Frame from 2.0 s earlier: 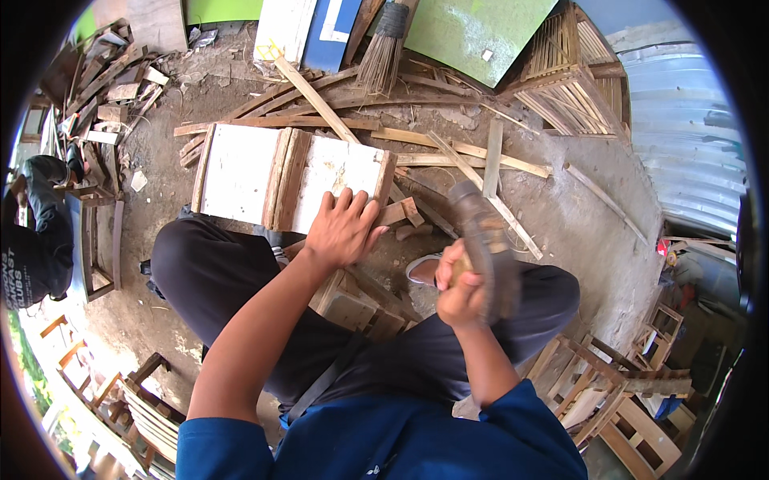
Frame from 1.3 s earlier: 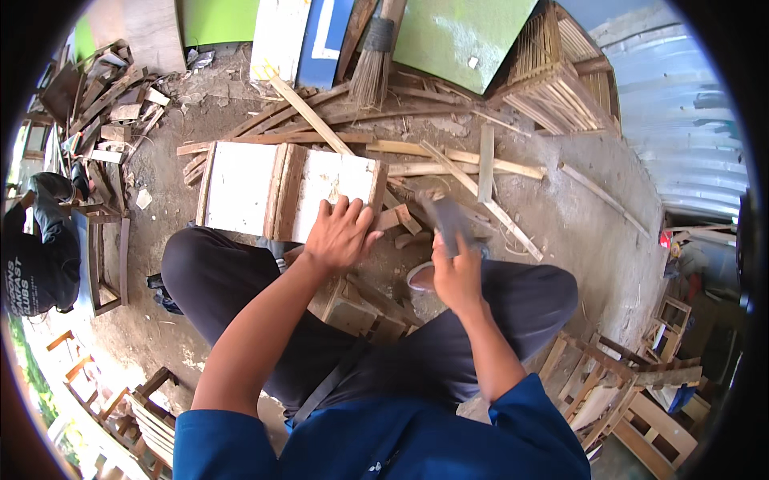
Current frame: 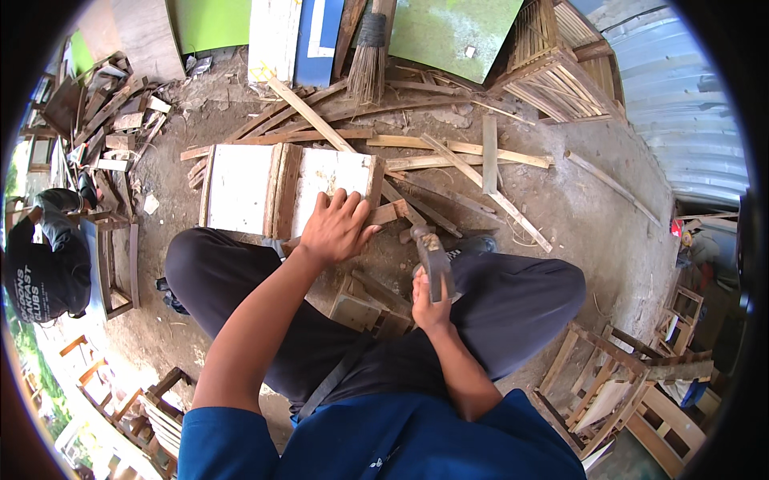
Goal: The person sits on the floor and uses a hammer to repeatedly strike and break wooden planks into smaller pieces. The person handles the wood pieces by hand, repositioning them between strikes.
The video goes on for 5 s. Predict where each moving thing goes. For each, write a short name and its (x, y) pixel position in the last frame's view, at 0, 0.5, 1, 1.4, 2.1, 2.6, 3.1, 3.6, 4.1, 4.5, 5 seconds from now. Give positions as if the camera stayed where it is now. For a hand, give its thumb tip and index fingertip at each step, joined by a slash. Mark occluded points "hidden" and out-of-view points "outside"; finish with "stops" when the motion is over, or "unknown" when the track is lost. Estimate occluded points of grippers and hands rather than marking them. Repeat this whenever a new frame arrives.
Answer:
claw hammer with wooden handle: (434, 270) (417, 282) (420, 309) (426, 293) (452, 286) (423, 252) (442, 218) (487, 273) (500, 255) (472, 259) (472, 258)
short brown wooden plank: (346, 230) (346, 226) (349, 227) (347, 228) (347, 227) (348, 225) (348, 226) (349, 221) (359, 215) (367, 198) (366, 193)
left hand: (375, 226)/(358, 209) (377, 229)/(359, 210) (377, 226)/(359, 210) (378, 226)/(359, 209) (377, 223)/(360, 206) (376, 222)/(360, 208) (375, 224)/(359, 211) (376, 214)/(357, 205) (353, 187)/(351, 187) (340, 181)/(338, 175) (342, 168)/(326, 153)
right hand: (416, 276)/(414, 273) (402, 284)/(408, 273) (404, 293)/(406, 285) (408, 268)/(412, 262) (423, 277)/(427, 255) (415, 246)/(410, 246) (423, 220)/(424, 219) (467, 261)/(467, 272) (488, 242)/(488, 247) (455, 244)/(457, 251) (456, 242)/(457, 251)

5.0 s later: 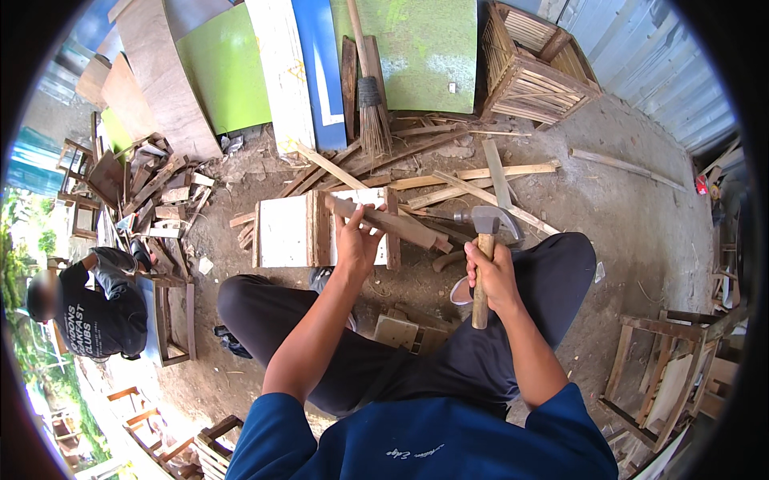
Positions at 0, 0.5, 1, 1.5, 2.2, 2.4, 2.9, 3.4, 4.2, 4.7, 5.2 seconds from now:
claw hammer with wooden handle: (484, 256) (486, 239) (463, 248) (459, 262) (468, 262) (472, 262) (476, 273) (456, 275) (459, 275) (468, 262) (462, 276)
short brown wooden plank: (387, 223) (405, 255) (403, 267) (397, 276) (369, 242) (372, 243) (376, 249) stops
left hand: (362, 205)/(350, 197) (431, 248)/(421, 223) (434, 266)/(433, 252) (422, 280)/(424, 273) (409, 242)/(394, 236) (411, 238)/(392, 236) (401, 234)/(386, 243) (400, 240)/(387, 247) (402, 242)/(395, 242) stops
right hand: (467, 244)/(470, 253) (461, 235)/(468, 232) (455, 253)/(459, 243) (443, 271)/(446, 264) (449, 254)/(452, 257) (458, 252)/(457, 258) (460, 268)/(457, 270) (449, 284)/(448, 274) (451, 286)/(452, 275) (451, 272)/(455, 263) (448, 277)/(454, 273)

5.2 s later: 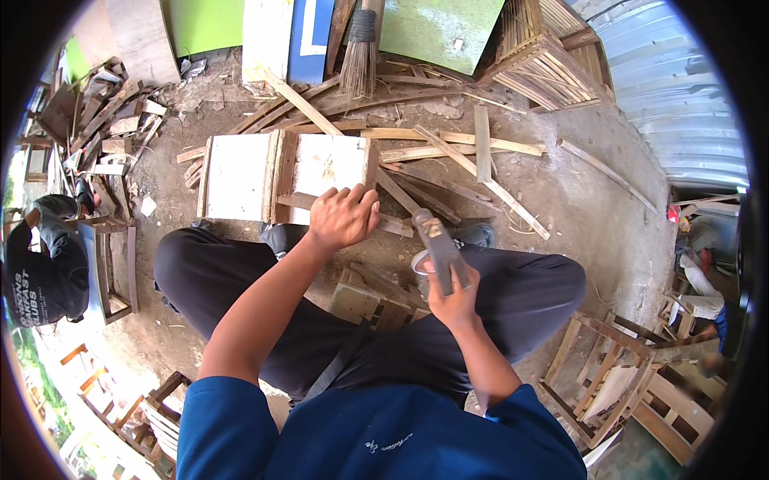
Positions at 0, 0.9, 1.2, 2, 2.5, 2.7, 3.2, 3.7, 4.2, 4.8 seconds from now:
claw hammer with wooden handle: (442, 256) (410, 227) (421, 231) (424, 230) (419, 245) (406, 253) (392, 241) (397, 234) (418, 256) (407, 275)
short brown wooden plank: (346, 214) (339, 207) (342, 208) (342, 207) (304, 212) (310, 214) (305, 227) (291, 200) (320, 199) (317, 208)
left hand: (372, 204)/(368, 201) (375, 200)/(361, 197) (380, 200)/(361, 198) (312, 194)/(320, 201) (250, 231)/(298, 192) (264, 236)/(304, 196) (253, 255)/(303, 212) (227, 201)/(271, 180) (261, 153)/(306, 160) (259, 163)/(300, 168)
right hand: (426, 255)/(432, 250) (400, 230)/(413, 218) (403, 223)/(416, 213) (402, 223)/(411, 221) (404, 238)/(399, 239) (397, 250)/(385, 247) (378, 245)/(375, 241) (394, 239)/(400, 227) (405, 256)/(403, 237) (400, 275)/(398, 260)

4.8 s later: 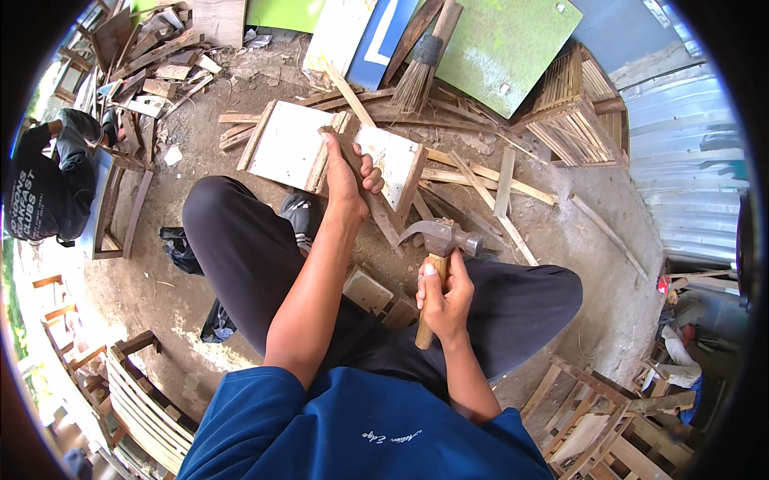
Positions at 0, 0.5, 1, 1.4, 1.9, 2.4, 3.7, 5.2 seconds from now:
claw hammer with wooden handle: (435, 269) (436, 273) (444, 294) (447, 280) (437, 281) (428, 281) (464, 294) (488, 267)
short brown wooden plank: (363, 192) (361, 198) (349, 192) (352, 190) (362, 192) (369, 197) (423, 219) (424, 241)
left hand: (322, 135)/(358, 152) (318, 138)/(353, 158) (293, 144)/(323, 155) (303, 156)/(324, 163) (335, 189)/(333, 202) (365, 208)/(353, 194) (417, 236)/(431, 207) (419, 223)/(409, 244)
right hand: (428, 267)/(429, 254) (426, 277)/(433, 254) (437, 290)/(437, 278) (436, 267)/(439, 266) (429, 267)/(430, 261) (419, 272)/(419, 268) (481, 285)/(429, 284) (462, 272)/(467, 242)

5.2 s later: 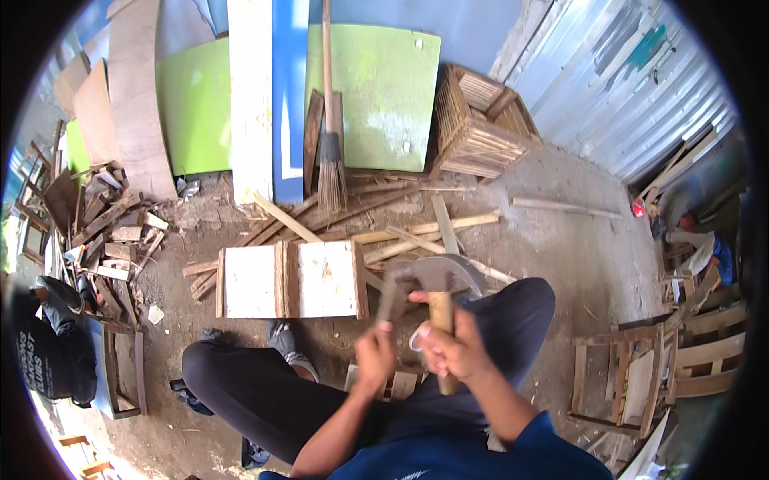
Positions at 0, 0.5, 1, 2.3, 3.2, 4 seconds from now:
claw hammer with wooden handle: (441, 312) (436, 277) (424, 280) (462, 275) (424, 297) (395, 338)
short brown wooden plank: (387, 314) (337, 247) (370, 235) (359, 231) (302, 279) (337, 307)
left hand: (375, 302)/(378, 322) (357, 276)/(340, 275) (393, 258)/(386, 253) (372, 231)/(359, 238) (304, 296)/(294, 286) (339, 327)/(333, 303)
right hand: (419, 327)/(416, 300) (431, 286)/(437, 261) (421, 292)/(426, 268) (453, 271)/(453, 275) (416, 299)/(405, 290) (403, 345)/(386, 332)

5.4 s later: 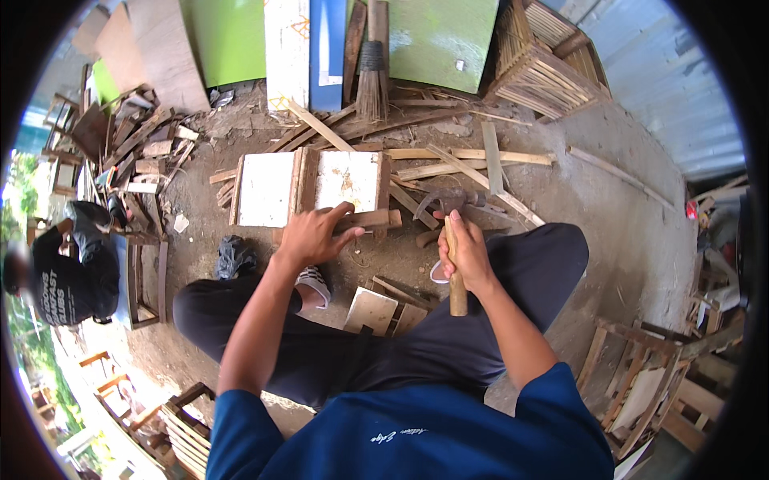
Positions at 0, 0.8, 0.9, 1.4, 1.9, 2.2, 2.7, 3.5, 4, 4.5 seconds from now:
claw hammer with wooden handle: (453, 244) (414, 237) (415, 237) (422, 223) (421, 225) (421, 223) (420, 224) (421, 199) (423, 208) (439, 274)
short brown wooden plank: (346, 222) (332, 200) (332, 199) (331, 202) (329, 202) (330, 201) (329, 200) (328, 195) (329, 195) (336, 187)
left hand: (358, 231)/(345, 211) (362, 216)/(340, 197) (365, 218)/(338, 200) (363, 221)/(335, 202) (362, 220)/(335, 200) (361, 219)/(334, 199) (360, 218)/(336, 197) (359, 207)/(339, 186) (361, 208)/(341, 185) (366, 194)/(338, 183)
right hand: (454, 212)/(436, 225) (411, 215)/(406, 232) (409, 218)/(406, 232) (409, 212)/(414, 219) (406, 214)/(412, 220) (404, 211)/(411, 218) (405, 218)/(414, 223) (407, 196)/(419, 198) (409, 197)/(416, 209) (427, 254)/(427, 266)

